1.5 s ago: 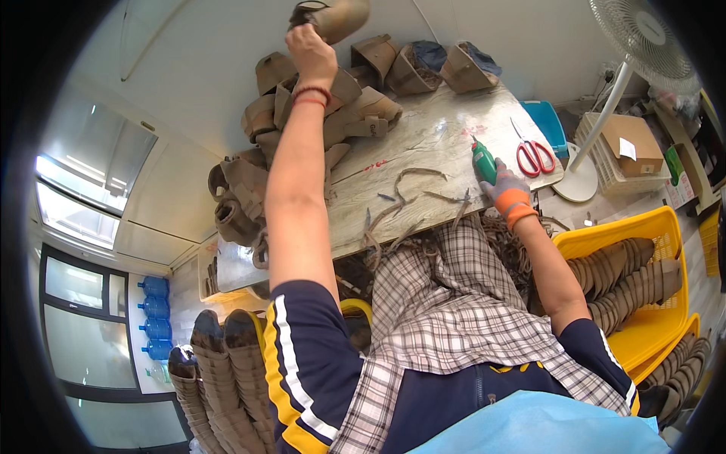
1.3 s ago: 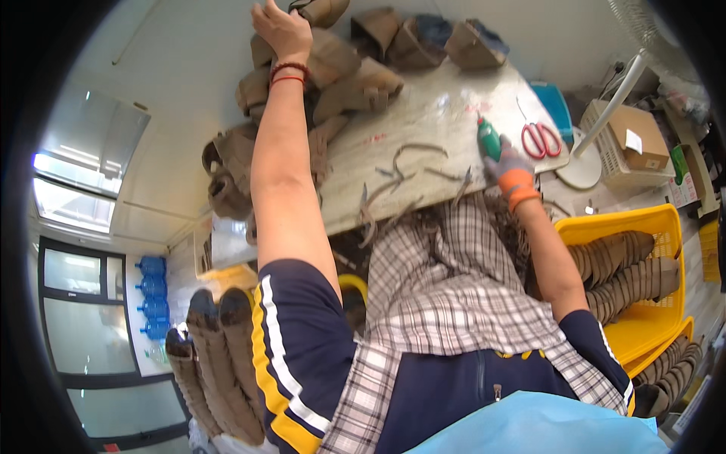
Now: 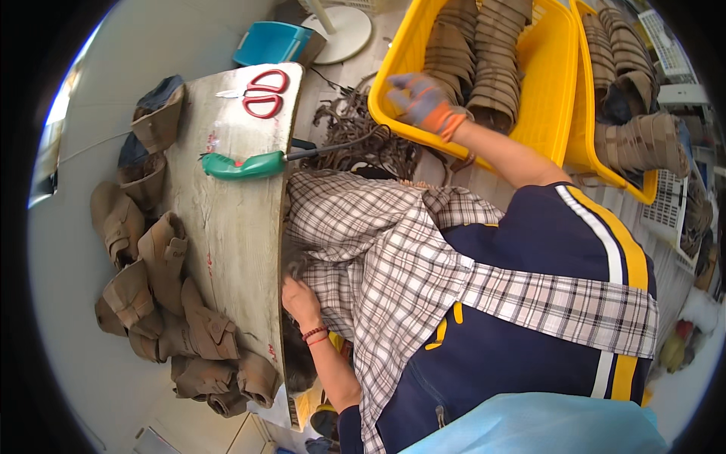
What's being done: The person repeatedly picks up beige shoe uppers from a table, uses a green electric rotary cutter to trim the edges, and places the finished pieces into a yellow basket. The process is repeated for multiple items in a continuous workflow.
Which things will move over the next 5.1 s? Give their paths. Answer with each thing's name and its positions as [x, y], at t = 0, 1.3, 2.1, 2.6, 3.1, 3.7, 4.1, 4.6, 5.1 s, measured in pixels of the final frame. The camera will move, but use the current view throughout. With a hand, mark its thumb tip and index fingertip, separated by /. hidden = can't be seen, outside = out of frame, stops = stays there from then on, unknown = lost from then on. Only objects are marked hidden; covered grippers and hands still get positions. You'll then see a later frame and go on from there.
stack of beige shoe uppers: [445, 82] [453, 124] [489, 123] [398, 68] [210, 279] [223, 308] stops
beige shoe upper: hidden hidden hidden hidden [306, 180] [376, 146] [382, 155] [401, 139] [283, 276]
bunch of trimmed fabric strips: [296, 268] [298, 284] [298, 284] [298, 284] [298, 284] [298, 284] [298, 284] [298, 284] hidden
left hand: [299, 285]/[289, 273] [313, 296]/[306, 275] [312, 287]/[305, 270] [248, 225]/[231, 213] [222, 337]/[217, 327] [284, 281]/[274, 278] [354, 154]/[339, 155] [461, 167]/[442, 154] [377, 285]/[354, 295]
right hand: [396, 95]/[397, 83] [475, 127]/[472, 128] [499, 116]/[492, 114] [398, 34]/[386, 35] [170, 251]/[155, 269] [391, 168]/[401, 138] [403, 169]/[406, 143] [449, 138]/[441, 120] [417, 149]/[399, 129]

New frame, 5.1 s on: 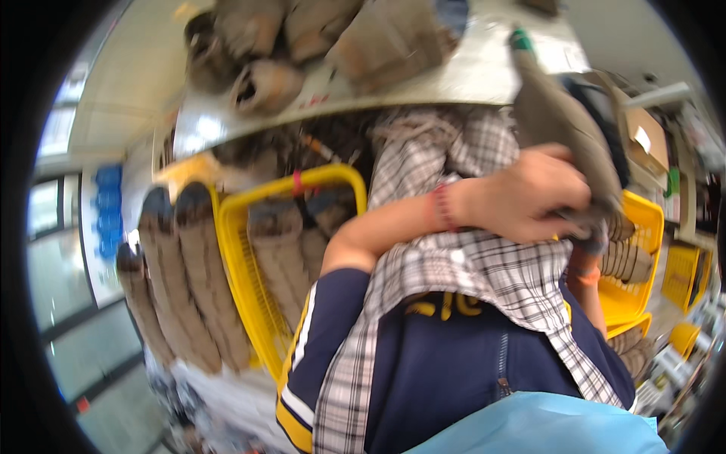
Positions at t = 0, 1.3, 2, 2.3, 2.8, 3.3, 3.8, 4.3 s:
green electric cutter: [522, 43] [522, 43] [522, 43] [522, 43] [522, 43] [522, 43] [568, 77] [602, 155]
beige shoe upper: [564, 136] [416, 154] [450, 147] [486, 109] [479, 140] [455, 109] [436, 114] [417, 111]
left hand: [567, 224]/[566, 207] [423, 184]/[410, 148] [435, 137]/[427, 119] [386, 156]/[404, 163] [417, 140]/[445, 138] [451, 186]/[448, 162] [379, 97]/[412, 86] [354, 108]/[375, 93]
right hand: [572, 221]/[587, 206] [449, 192]/[455, 145] [448, 155]/[457, 141] [499, 117]/[492, 103] [466, 143]/[452, 132] [549, 90]/[566, 82] [540, 74]/[543, 86] [543, 172]/[561, 148]

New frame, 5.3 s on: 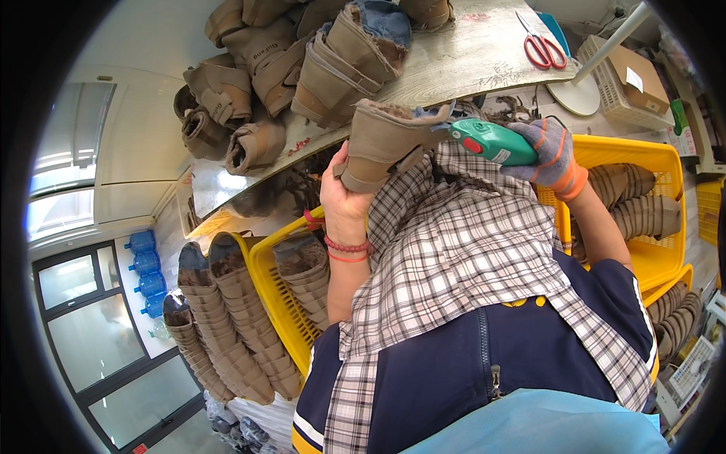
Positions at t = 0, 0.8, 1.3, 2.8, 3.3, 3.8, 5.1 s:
green electric cutter: [491, 142] [504, 147] [489, 139] [561, 105] [527, 108] [513, 112] [593, 116]
beige shoe upper: [388, 142] [355, 119] [343, 111] [203, 10] [232, 23] stops
beige shoe upper: [428, 14] [428, 14] [428, 14] [428, 14] [428, 14] [428, 14] [491, 32]
left hand: [342, 147]/[358, 129] [326, 164]/[324, 129] [367, 163]/[336, 133] [213, 40]/[193, 38] [230, 70]/[220, 70] [303, 117]/[296, 120] [474, 68]/[468, 67]
right hand: [506, 171]/[513, 128] [502, 179]/[513, 131] [481, 177]/[485, 131] [540, 138]/[539, 134] [533, 138]/[533, 139] [520, 142]/[524, 137] [558, 147]/[558, 146]

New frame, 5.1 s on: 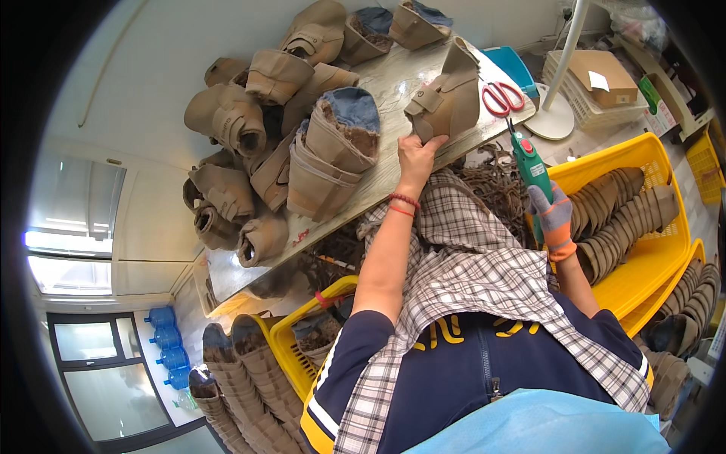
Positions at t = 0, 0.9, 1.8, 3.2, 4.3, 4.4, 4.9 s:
green electric cutter: [531, 168] [534, 157] [501, 172] [487, 158] [498, 131] [499, 130] [540, 117]
beige shoe upper: [447, 100] [402, 112] [380, 140] [398, 122] [424, 102] [426, 103] [414, 89]
left hand: [443, 136]/[438, 136] [402, 144]/[402, 119] [323, 141]/[339, 127] [377, 146]/[375, 113] [432, 174]/[435, 170] [432, 176]/[435, 172] [414, 147]/[419, 142]
right hand: [531, 189]/[532, 187] [532, 177]/[534, 170] [502, 202]/[518, 171] [488, 192]/[505, 160] [497, 158]/[505, 149] [497, 156]/[505, 149] [540, 129]/[537, 144]

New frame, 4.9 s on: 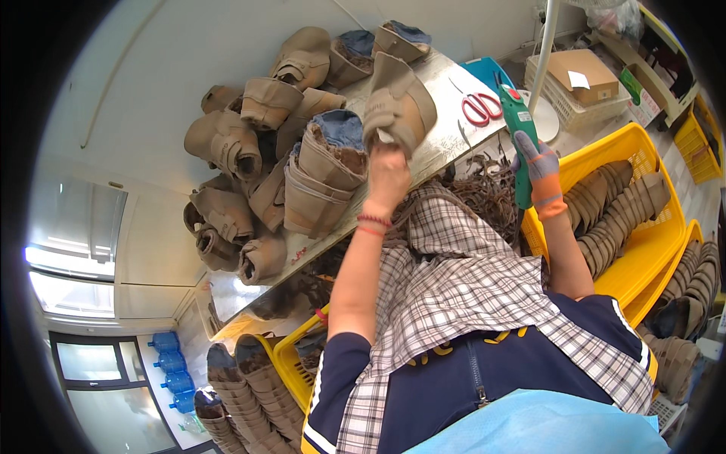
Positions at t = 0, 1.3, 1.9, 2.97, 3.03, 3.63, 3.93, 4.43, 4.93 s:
green electric cutter: [518, 121] [470, 158] [411, 186] [428, 188] [427, 188] [415, 180] [407, 174] [417, 152] [451, 119]
beige shoe upper: hidden [302, 215] [255, 258] [315, 208] [313, 205] [296, 187] [302, 179] [310, 143] [369, 138]
left hand: [401, 162]/[405, 156] [301, 221]/[291, 213] [213, 279]/[215, 254] [266, 218]/[274, 198] [263, 218]/[272, 197] [269, 210]/[268, 183] [307, 204]/[287, 175] [363, 196]/[355, 179] [373, 202]/[372, 181]
right hand: [519, 133]/[518, 148] [477, 179]/[475, 172] [424, 211]/[423, 174] [441, 217]/[439, 176] [440, 217]/[439, 176] [426, 215]/[427, 176] [417, 212]/[420, 176] [422, 184]/[430, 165] [460, 140]/[457, 145]

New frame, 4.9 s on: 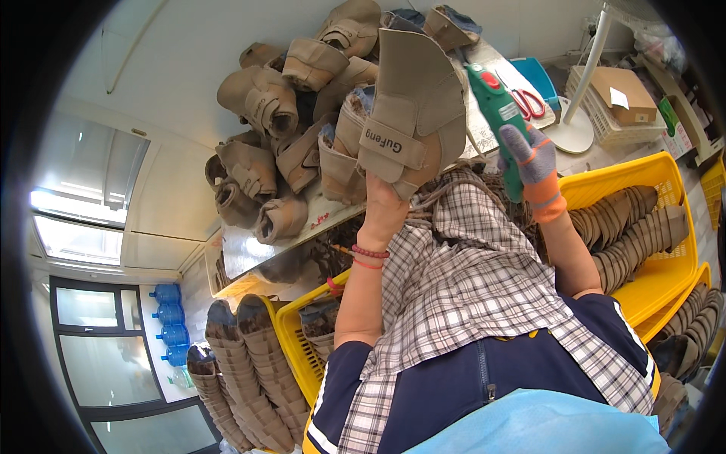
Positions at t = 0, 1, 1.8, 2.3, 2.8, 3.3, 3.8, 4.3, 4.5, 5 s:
green electric cutter: [497, 107] [489, 145] [462, 168] [461, 179] [455, 174] [448, 159] [457, 134] [470, 126] [481, 114] [531, 120]
beige shoe upper: [414, 111] [397, 77] stops
beige shoe upper: [340, 176] [339, 168] [332, 187] [348, 178] [350, 160] [346, 129] [352, 101] [385, 112] [404, 118] [376, 37]
left hand: [406, 176]/[408, 155] [330, 176]/[325, 173] [276, 206]/[281, 190] [291, 187]/[303, 172] [294, 167]/[310, 149] [332, 170]/[324, 139] [391, 169]/[384, 151] [400, 186]/[406, 165] [402, 190]/[409, 168] [364, 49]/[361, 39]
right hand: [504, 128]/[499, 134] [493, 163]/[495, 159] [470, 194]/[474, 153] [472, 204]/[473, 161] [466, 206]/[470, 159] [455, 197]/[459, 160] [459, 168]/[467, 149] [476, 153]/[476, 150] [488, 138]/[486, 141] [537, 140]/[533, 148]

